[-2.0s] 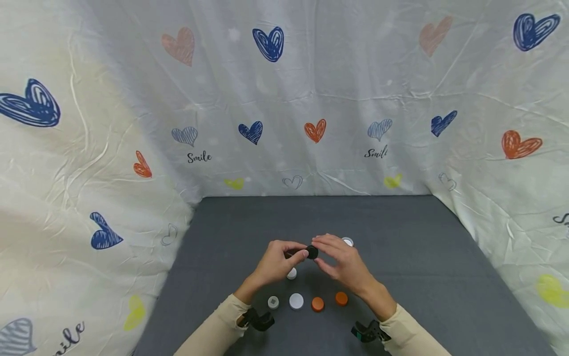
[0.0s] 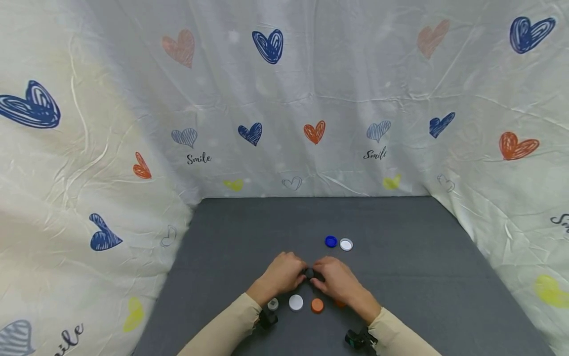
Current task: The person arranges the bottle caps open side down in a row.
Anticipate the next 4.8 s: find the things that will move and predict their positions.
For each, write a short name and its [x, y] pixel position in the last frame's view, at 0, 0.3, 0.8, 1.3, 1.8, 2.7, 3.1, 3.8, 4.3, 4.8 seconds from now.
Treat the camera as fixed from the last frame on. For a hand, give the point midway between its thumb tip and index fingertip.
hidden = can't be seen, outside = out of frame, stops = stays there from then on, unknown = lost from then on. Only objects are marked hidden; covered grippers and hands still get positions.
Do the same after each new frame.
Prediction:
blue bottle cap: [331, 241] [331, 241] [331, 241] [331, 241] [331, 241] [332, 240] [331, 240] [326, 237] [322, 241] [319, 247]
left hand: [302, 275] [301, 280] [300, 265] [312, 250] [322, 240] [324, 243] [324, 240] [321, 238] [317, 243] [313, 249]
right hand: [310, 277] [308, 279] [317, 268] [331, 246] [335, 241] [333, 245] [331, 242] [326, 239] [323, 243] [319, 249]

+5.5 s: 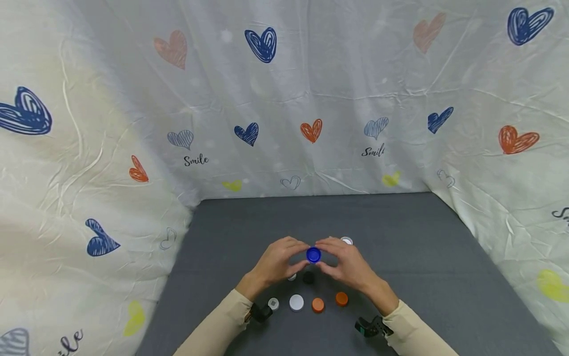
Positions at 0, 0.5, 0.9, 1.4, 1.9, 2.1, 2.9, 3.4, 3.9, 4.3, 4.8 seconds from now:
blue bottle cap: [314, 254] [314, 254] [314, 250] [312, 251] [315, 252] [318, 253] [330, 262] [329, 272] stops
left hand: [308, 257] [307, 255] [307, 253] [305, 254] [306, 253] [308, 254] [324, 264] [322, 274] [320, 275] [319, 270] [326, 251]
right hand: [314, 257] [314, 256] [317, 252] [315, 252] [316, 254] [319, 255] [330, 264] [329, 274] [329, 275] [332, 269] [343, 249]

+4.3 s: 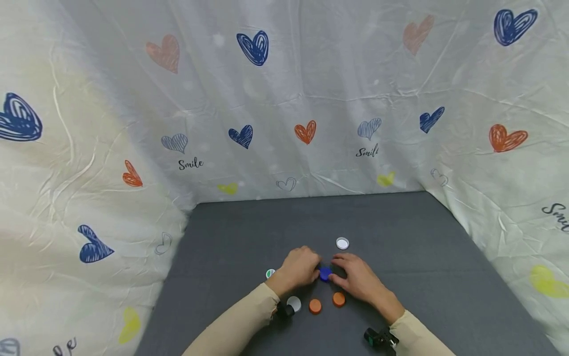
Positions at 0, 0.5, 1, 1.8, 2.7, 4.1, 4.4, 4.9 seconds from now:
white bottle cap: [342, 243] [342, 243] [342, 243] [344, 243] [344, 244] [321, 237] [316, 238] [313, 244]
left hand: [315, 271] [322, 251] [332, 240] [335, 244] [335, 246] [317, 238] [311, 240] [308, 247]
right hand: [329, 270] [338, 249] [343, 240] [346, 244] [345, 249] [323, 239] [318, 241] [315, 247]

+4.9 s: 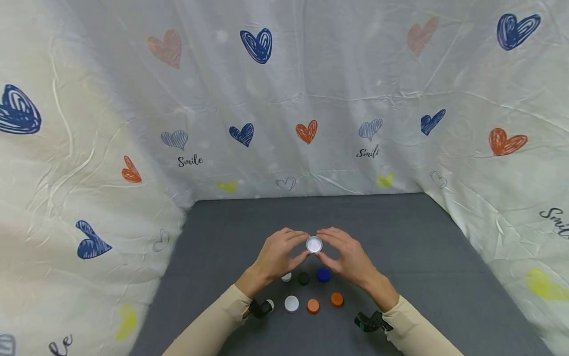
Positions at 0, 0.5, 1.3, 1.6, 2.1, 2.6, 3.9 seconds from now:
white bottle cap: [314, 244] [316, 244] [311, 243] [313, 245] [317, 246] [331, 244] [348, 270]
left hand: [308, 246] [308, 247] [306, 245] [307, 248] [308, 246] [326, 246] [340, 271]
right hand: [315, 247] [315, 247] [319, 247] [315, 248] [319, 249] [333, 248] [347, 272]

